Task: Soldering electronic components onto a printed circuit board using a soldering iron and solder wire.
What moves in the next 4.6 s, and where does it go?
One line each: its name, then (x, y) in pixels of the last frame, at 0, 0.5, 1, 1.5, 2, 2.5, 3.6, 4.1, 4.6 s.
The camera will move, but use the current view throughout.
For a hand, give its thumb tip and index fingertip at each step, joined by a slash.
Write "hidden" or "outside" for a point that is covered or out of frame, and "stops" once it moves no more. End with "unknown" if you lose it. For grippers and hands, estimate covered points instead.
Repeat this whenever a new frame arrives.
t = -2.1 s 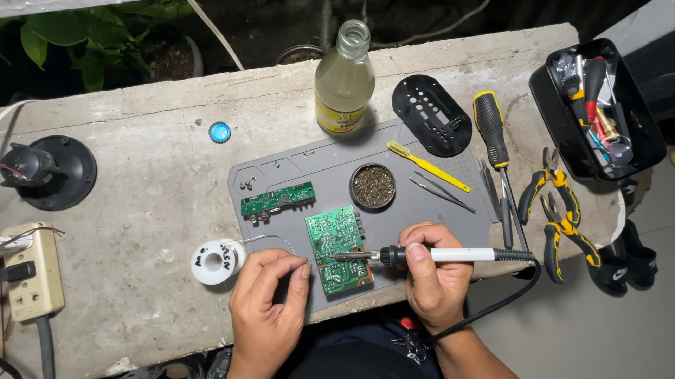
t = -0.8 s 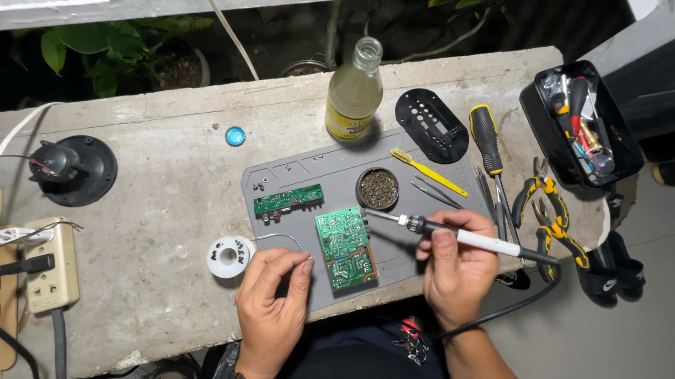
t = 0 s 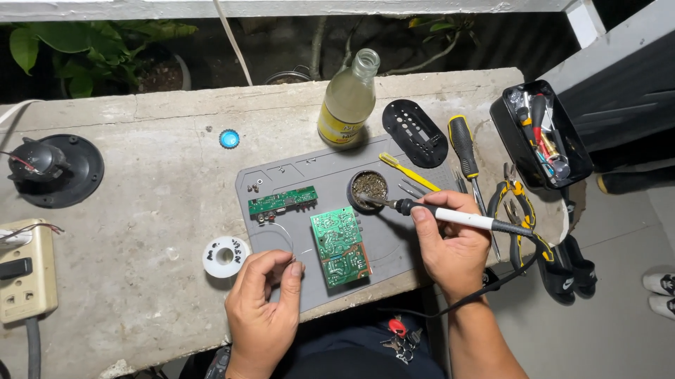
white and black soldering iron: (445, 215) (445, 241) (431, 248) (433, 248) (431, 251) (429, 252) (429, 252) (431, 246) (428, 235)
left hand: (295, 267)/(289, 259) (302, 269)/(303, 266) (317, 268)/(319, 267) (321, 265)/(324, 265) (321, 264)/(323, 265) (322, 264)/(324, 263) (318, 264)/(318, 260) (321, 264)/(322, 261) (323, 263)/(324, 259)
right hand: (421, 209)/(432, 200) (442, 232)/(438, 231) (430, 239)/(427, 240) (424, 240)/(423, 241) (421, 243)/(420, 245) (420, 243)/(420, 245) (420, 243)/(420, 245) (426, 236)/(425, 235) (421, 224)/(421, 229)

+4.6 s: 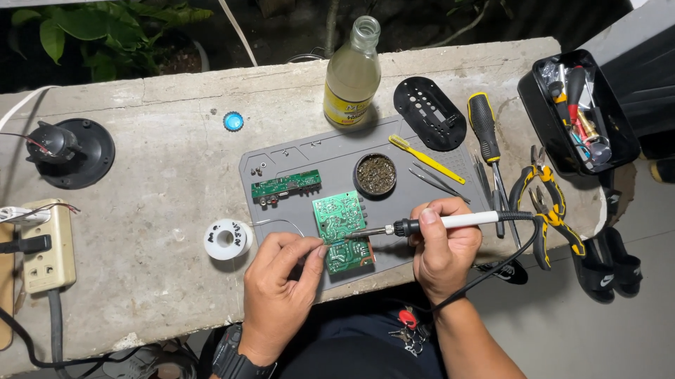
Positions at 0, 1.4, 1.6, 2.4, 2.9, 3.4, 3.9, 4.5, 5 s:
white and black soldering iron: (436, 223) (440, 223) (440, 224) (443, 230) (441, 230) (439, 230) (438, 229) (448, 231) (444, 234)
right hand: (428, 211)/(429, 216) (433, 212)/(432, 216) (434, 212)/(433, 217) (436, 219)/(437, 223) (434, 220)/(434, 224) (431, 220)/(432, 222) (431, 219)/(432, 222) (442, 221)/(439, 225) (436, 223)/(437, 227)

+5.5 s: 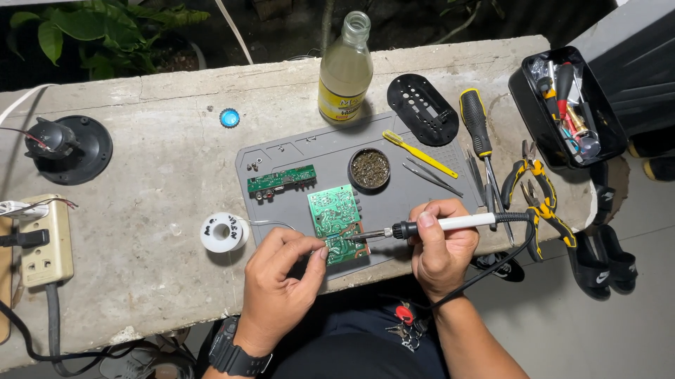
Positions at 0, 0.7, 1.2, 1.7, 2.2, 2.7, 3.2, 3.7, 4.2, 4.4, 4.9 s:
white and black soldering iron: (433, 225) (434, 225) (433, 224) (432, 223) (441, 219) (453, 205) (312, 170) (336, 191) (427, 172) (449, 180) (444, 191)
thin silver solder wire: (287, 225) (287, 226) (288, 226) (286, 225) (284, 224) (265, 242) (183, 246) (193, 252) (200, 251) (207, 250) (214, 249)
left hand: (321, 248)/(324, 246) (322, 247)/(323, 245) (323, 249)/(325, 246) (315, 245)/(316, 243) (309, 244)/(309, 244) (280, 258)/(280, 255) (186, 262)/(189, 261) (195, 260)/(197, 260) (199, 258)/(201, 258) (203, 256)/(204, 258) (209, 255)/(209, 257)
right hand: (425, 215)/(428, 218) (426, 214)/(428, 218) (425, 214)/(426, 217) (424, 214)/(426, 217) (435, 209)/(431, 214) (437, 198)/(441, 191) (307, 162)/(310, 153) (296, 160)/(296, 142) (426, 165)/(421, 159) (448, 169)/(440, 170) (421, 186)/(426, 179)

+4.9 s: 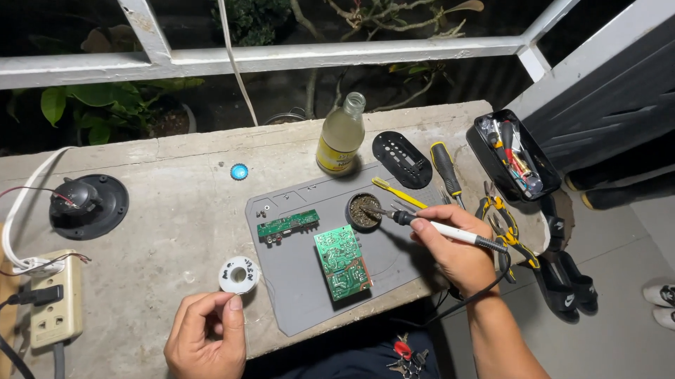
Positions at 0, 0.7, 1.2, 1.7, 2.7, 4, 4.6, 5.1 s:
white and black soldering iron: (435, 226) (455, 232) (445, 254) (449, 266) (455, 250) (453, 250) (444, 267) (434, 269)
thin silver solder wire: (238, 292) (247, 292) (288, 274) (301, 269) (271, 257) (275, 258) (289, 270) (288, 269)
left hand: (234, 297)/(234, 300) (239, 299)/(238, 299) (314, 299)/(317, 300) (332, 292)/(334, 290) (354, 215)/(351, 218) (347, 225)/(347, 225) (331, 289)/(331, 289) (333, 289)/(334, 286)
right hand: (415, 223)/(418, 217) (450, 229)/(448, 221) (437, 261)/(439, 246) (446, 255)/(435, 261) (462, 238)/(448, 241) (457, 238)/(444, 241) (441, 255)/(432, 263) (428, 256)/(422, 268)

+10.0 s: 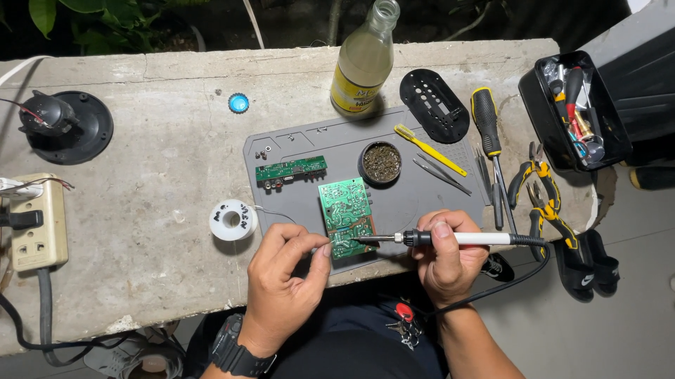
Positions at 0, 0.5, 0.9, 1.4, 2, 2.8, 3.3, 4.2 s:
white and black soldering iron: (446, 239) (458, 232) (463, 238) (478, 227) (480, 215) (474, 229) (463, 236) (459, 235)
thin silver solder wire: (285, 217) (286, 215) (285, 215) (268, 209) (268, 205) (271, 202) (284, 208) (284, 207)
left hand: (324, 245)/(326, 244) (323, 246)/(324, 240) (328, 244)/(331, 242) (340, 220)/(340, 219) (366, 167)/(360, 170) (346, 216)/(344, 215) (338, 245)/(340, 244) (339, 246)/(341, 247)
right hand: (439, 226)/(430, 233) (456, 220)/(443, 228) (460, 224)/(447, 234) (479, 212)/(467, 218) (491, 208)/(474, 203) (476, 217)/(461, 221) (460, 222)/(448, 231) (459, 222)/(446, 231)

